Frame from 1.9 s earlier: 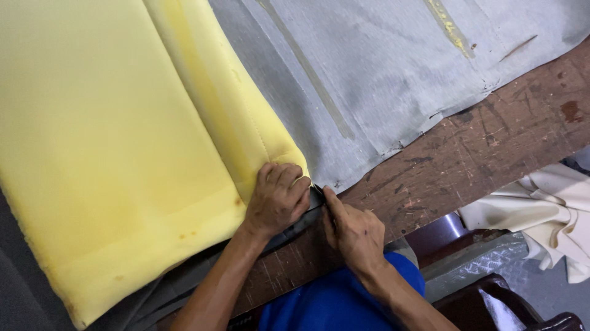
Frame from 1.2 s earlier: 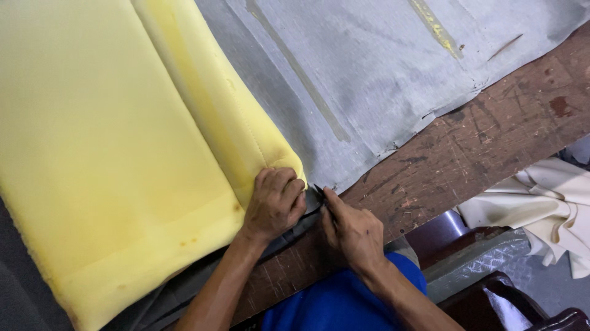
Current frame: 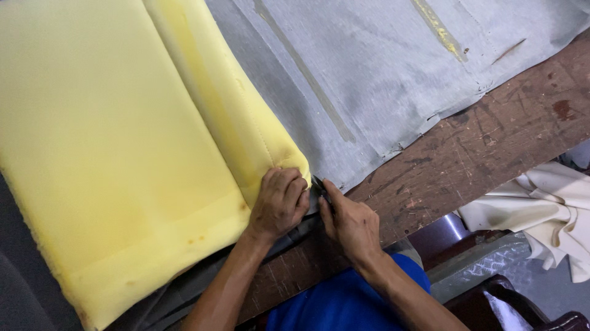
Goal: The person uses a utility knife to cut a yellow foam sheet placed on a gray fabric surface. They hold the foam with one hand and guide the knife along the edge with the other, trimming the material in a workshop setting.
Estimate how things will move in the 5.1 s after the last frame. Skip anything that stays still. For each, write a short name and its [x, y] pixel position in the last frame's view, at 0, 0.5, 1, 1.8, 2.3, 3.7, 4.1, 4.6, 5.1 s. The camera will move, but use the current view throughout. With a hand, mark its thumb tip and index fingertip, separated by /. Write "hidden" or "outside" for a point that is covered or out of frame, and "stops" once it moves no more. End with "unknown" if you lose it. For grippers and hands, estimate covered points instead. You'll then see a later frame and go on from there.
black thread snips: [322, 189] [320, 187] [316, 185] [335, 197] [318, 196] [305, 188] [306, 186] [306, 189] [307, 191]
yellow foam sheet: [120, 136] [120, 138] [117, 138] [118, 136] [124, 149] [118, 139] stops
left hand: [306, 190]/[303, 183] [306, 191]/[303, 185] [299, 188]/[296, 181] [308, 188]/[302, 177] [301, 181]/[292, 181] [295, 183]/[287, 177] [297, 184]/[290, 179] [290, 181]/[284, 173] [292, 182]/[285, 174]
right hand: [321, 202]/[325, 181] [319, 198]/[322, 178] [316, 196]/[320, 177] [334, 201]/[333, 190] [330, 194]/[309, 203] [314, 186]/[303, 194] [314, 186]/[304, 195] [316, 189]/[302, 195] [318, 192]/[302, 198]

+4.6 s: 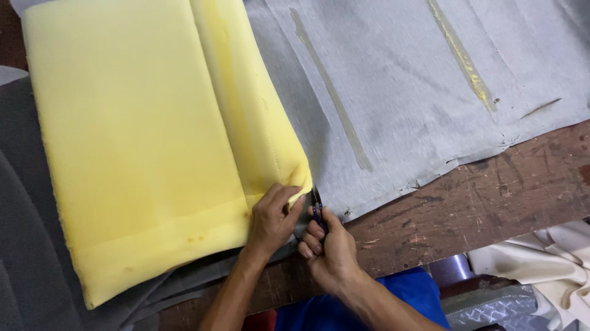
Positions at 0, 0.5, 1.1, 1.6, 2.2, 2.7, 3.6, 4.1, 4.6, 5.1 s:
black thread snips: [317, 207] [318, 209] [315, 201] [316, 202] [317, 203] [322, 205] [317, 188] [315, 183] [316, 182] [315, 174]
left hand: [303, 197]/[299, 188] [305, 198]/[299, 189] [303, 199]/[298, 190] [303, 199]/[298, 191] [299, 197]/[294, 191] [298, 199]/[293, 190] [303, 205]/[298, 196] [302, 207]/[297, 198] [282, 203]/[277, 195] [300, 213]/[295, 204]
right hand: [326, 209]/[312, 212] [328, 212]/[311, 215] [324, 200]/[312, 208] [323, 203]/[311, 210] [326, 204]/[312, 209] [331, 208]/[313, 213] [325, 187]/[319, 197] [325, 183]/[317, 195] [325, 182]/[309, 189] [323, 170]/[315, 183]

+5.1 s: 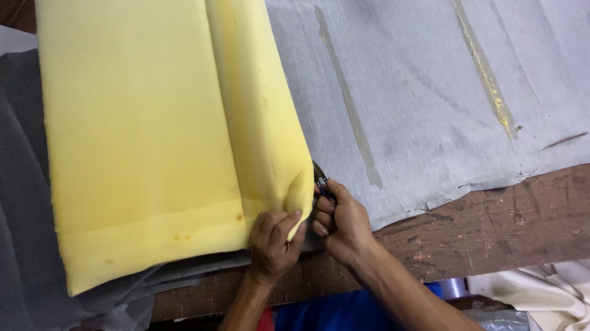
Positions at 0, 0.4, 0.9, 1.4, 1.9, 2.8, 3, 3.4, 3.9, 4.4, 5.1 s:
black thread snips: [322, 182] [317, 178] [316, 172] [315, 163] [316, 161] [330, 165] [331, 165] [318, 171] [306, 159] [299, 151] [299, 145]
yellow foam sheet: [171, 120] [176, 116] [175, 110] [175, 113] [175, 114] [168, 109] [162, 109] [155, 118] [163, 120] stops
left hand: [302, 221]/[298, 212] [301, 220]/[294, 212] [263, 211]/[260, 204] [255, 210]/[258, 204] [254, 212]/[258, 204] [318, 194]/[307, 180] [313, 162]/[295, 147] [275, 162]/[270, 157] [284, 162]/[280, 161] [286, 170]/[284, 166] [269, 173]/[267, 166]
right hand: [331, 179]/[320, 192] [326, 175]/[320, 189] [326, 171]/[312, 181] [325, 163]/[310, 172] [325, 161]/[310, 169] [338, 164]/[321, 168] [337, 162]/[319, 167] [326, 166]/[309, 175] [316, 157]/[298, 165] [307, 147]/[299, 160] [309, 144]/[292, 153]

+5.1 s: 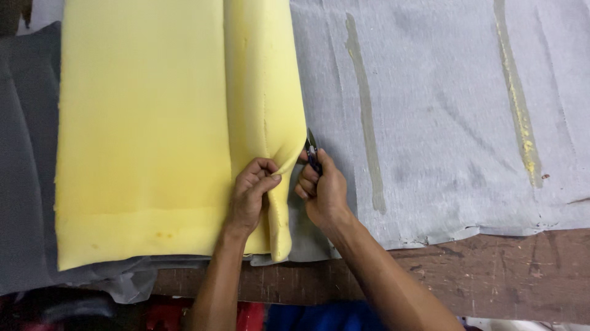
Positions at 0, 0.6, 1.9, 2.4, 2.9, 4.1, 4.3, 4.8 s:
black thread snips: [313, 153] [316, 142] [312, 122] [307, 127] [305, 130] [304, 112] [305, 105] [304, 85]
yellow foam sheet: [179, 112] [181, 114] [181, 124] [177, 117] [170, 119] [176, 126] [177, 127] [184, 134]
left hand: [277, 176]/[277, 169] [273, 178]/[272, 171] [286, 191]/[286, 186] [307, 145]/[294, 121] [283, 118]/[279, 110] [283, 125]/[285, 119] [284, 128]/[285, 121] [288, 135]/[290, 130]
right hand: [322, 153]/[304, 160] [326, 142]/[307, 149] [322, 120]/[316, 138] [315, 130]/[303, 141] [315, 130]/[296, 137] [312, 107]/[303, 121] [312, 100]/[309, 118] [312, 82]/[300, 96]

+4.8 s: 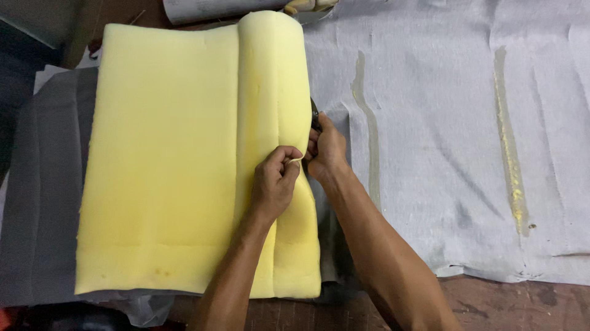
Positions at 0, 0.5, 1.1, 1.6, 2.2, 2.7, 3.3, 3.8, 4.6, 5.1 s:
black thread snips: [315, 118] [347, 192] [352, 185] [349, 186] [342, 171] [342, 169] [340, 166] [335, 156] [363, 191] [341, 171]
yellow foam sheet: [201, 153] [218, 201] [226, 209] [220, 212] [224, 215] [223, 218] [221, 220] [223, 223] [223, 217] [219, 221]
left hand: [296, 162]/[298, 157] [341, 217]/[336, 203] [346, 187]/[333, 169] [325, 178]/[326, 172] [327, 184]/[328, 180] [321, 182]/[321, 175] [303, 178]/[302, 168] [305, 179]/[305, 168] [342, 162]/[330, 147] [325, 147]/[319, 147]
right hand: [323, 116]/[311, 127] [358, 189]/[344, 200] [363, 182]/[351, 195] [360, 184]/[342, 191] [348, 169]/[342, 181] [350, 169]/[337, 176] [351, 165]/[331, 170] [342, 154]/[331, 163] [371, 192]/[353, 192] [350, 175]/[336, 182]

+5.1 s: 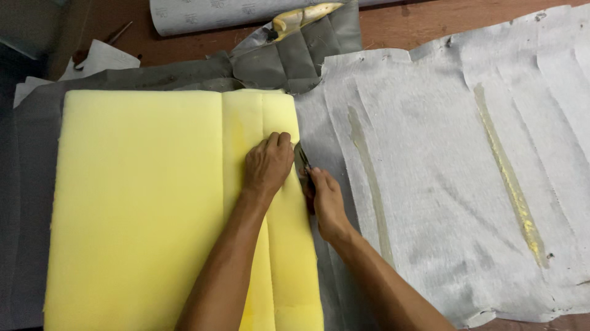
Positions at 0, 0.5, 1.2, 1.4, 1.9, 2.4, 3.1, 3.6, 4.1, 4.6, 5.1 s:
black thread snips: [307, 166] [309, 157] [310, 165] [310, 161] [310, 153] [308, 153] [307, 152] [307, 152] [306, 144] [315, 147] [315, 154]
yellow foam sheet: [179, 221] [184, 220] [182, 221] [182, 221] [185, 221] [186, 227] [185, 228] [185, 229] [190, 231] [187, 230] [183, 233]
left hand: [291, 143]/[285, 143] [297, 144]/[290, 144] [295, 144]/[290, 143] [296, 143]/[291, 143] [298, 143]/[293, 145] [299, 145]/[292, 147] [294, 143]/[289, 142] [288, 140]/[284, 140] [290, 142]/[286, 142] [302, 145]/[294, 133] [285, 125]/[290, 101]
right hand: [317, 170]/[303, 178] [317, 155]/[302, 164] [318, 165]/[304, 171] [318, 161]/[303, 168] [317, 152]/[302, 160] [314, 148]/[298, 156] [313, 146]/[295, 153] [314, 147]/[297, 153] [311, 138]/[296, 144] [322, 141]/[304, 143] [319, 144]/[304, 148]

